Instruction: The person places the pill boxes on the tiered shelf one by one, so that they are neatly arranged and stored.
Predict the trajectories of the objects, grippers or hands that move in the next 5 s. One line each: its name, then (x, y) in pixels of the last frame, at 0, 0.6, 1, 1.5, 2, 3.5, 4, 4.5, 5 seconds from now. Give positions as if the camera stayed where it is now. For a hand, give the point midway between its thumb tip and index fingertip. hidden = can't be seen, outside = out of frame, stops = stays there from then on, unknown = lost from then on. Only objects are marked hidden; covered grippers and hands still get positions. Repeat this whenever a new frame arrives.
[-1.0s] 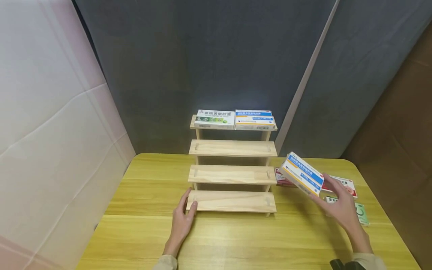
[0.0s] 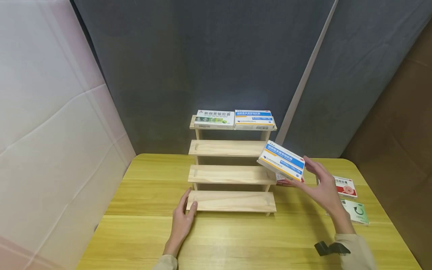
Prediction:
blue and white pill box with orange stripe: (281, 161) (267, 159) (254, 157) (241, 152) (230, 149) (215, 145) stops
right hand: (288, 168) (273, 165) (262, 161) (247, 156) (236, 150) (221, 144) (222, 144) (235, 146) (252, 150)

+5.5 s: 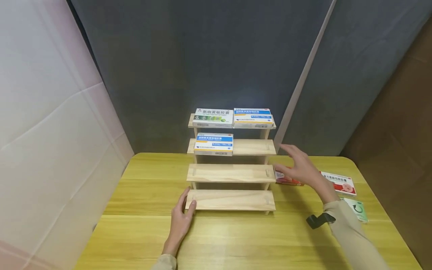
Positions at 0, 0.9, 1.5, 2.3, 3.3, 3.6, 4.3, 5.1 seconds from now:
white and green pill box with ring logo: (348, 208) (348, 208) (348, 208) (344, 207) (342, 211) (338, 209) (332, 207) (318, 180)
right hand: (267, 154) (297, 166) (316, 180) (334, 205) (344, 217) (342, 215) (339, 212) (327, 188)

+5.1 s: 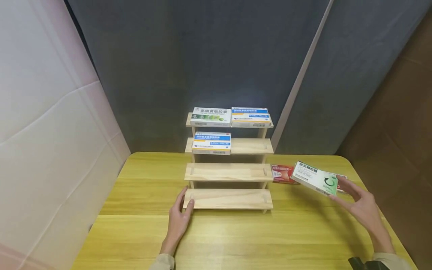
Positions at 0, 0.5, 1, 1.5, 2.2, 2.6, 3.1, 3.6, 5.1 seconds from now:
white and green pill box with ring logo: (315, 178) (302, 161) (286, 152) (274, 147) (258, 144) (253, 145) stops
right hand: (323, 186) (310, 169) (294, 157) (281, 151) (265, 146) (259, 146) (257, 145) (263, 145) (279, 175)

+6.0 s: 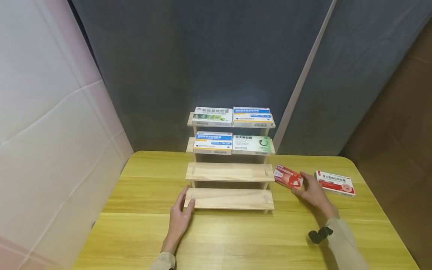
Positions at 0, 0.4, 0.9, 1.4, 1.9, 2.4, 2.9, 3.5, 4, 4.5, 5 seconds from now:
red pill box with figure picture: (288, 178) (289, 178) (293, 179) (299, 179) (298, 177) (288, 181) (272, 182) (253, 179) (238, 175) (224, 172) (214, 168)
right hand: (286, 180) (289, 181) (295, 182) (300, 183) (301, 183) (292, 185) (277, 185) (256, 180) (241, 176) (226, 171) (217, 167)

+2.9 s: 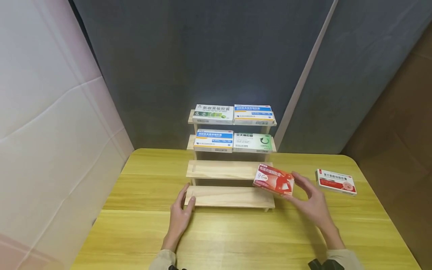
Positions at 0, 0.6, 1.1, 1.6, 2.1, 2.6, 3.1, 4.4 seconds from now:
red pill box with figure picture: (273, 180) (254, 177) (238, 174) (224, 170) (214, 166) (211, 165) stops
right hand: (278, 183) (257, 179) (242, 174) (227, 169) (217, 165) (214, 163) (217, 164) (257, 171)

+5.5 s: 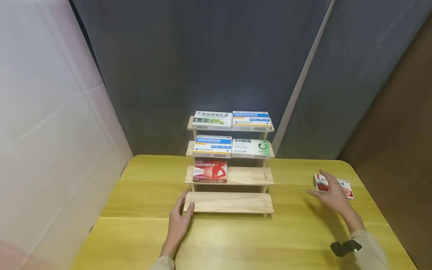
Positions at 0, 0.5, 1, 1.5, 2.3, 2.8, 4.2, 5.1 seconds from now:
white pill box with red band: (333, 186) (334, 186) (333, 187) (332, 186) (331, 192) (328, 191) (306, 187) (285, 184)
right hand: (303, 179) (324, 185) (321, 186) (319, 186) (329, 202) (330, 202) (310, 198) (291, 190)

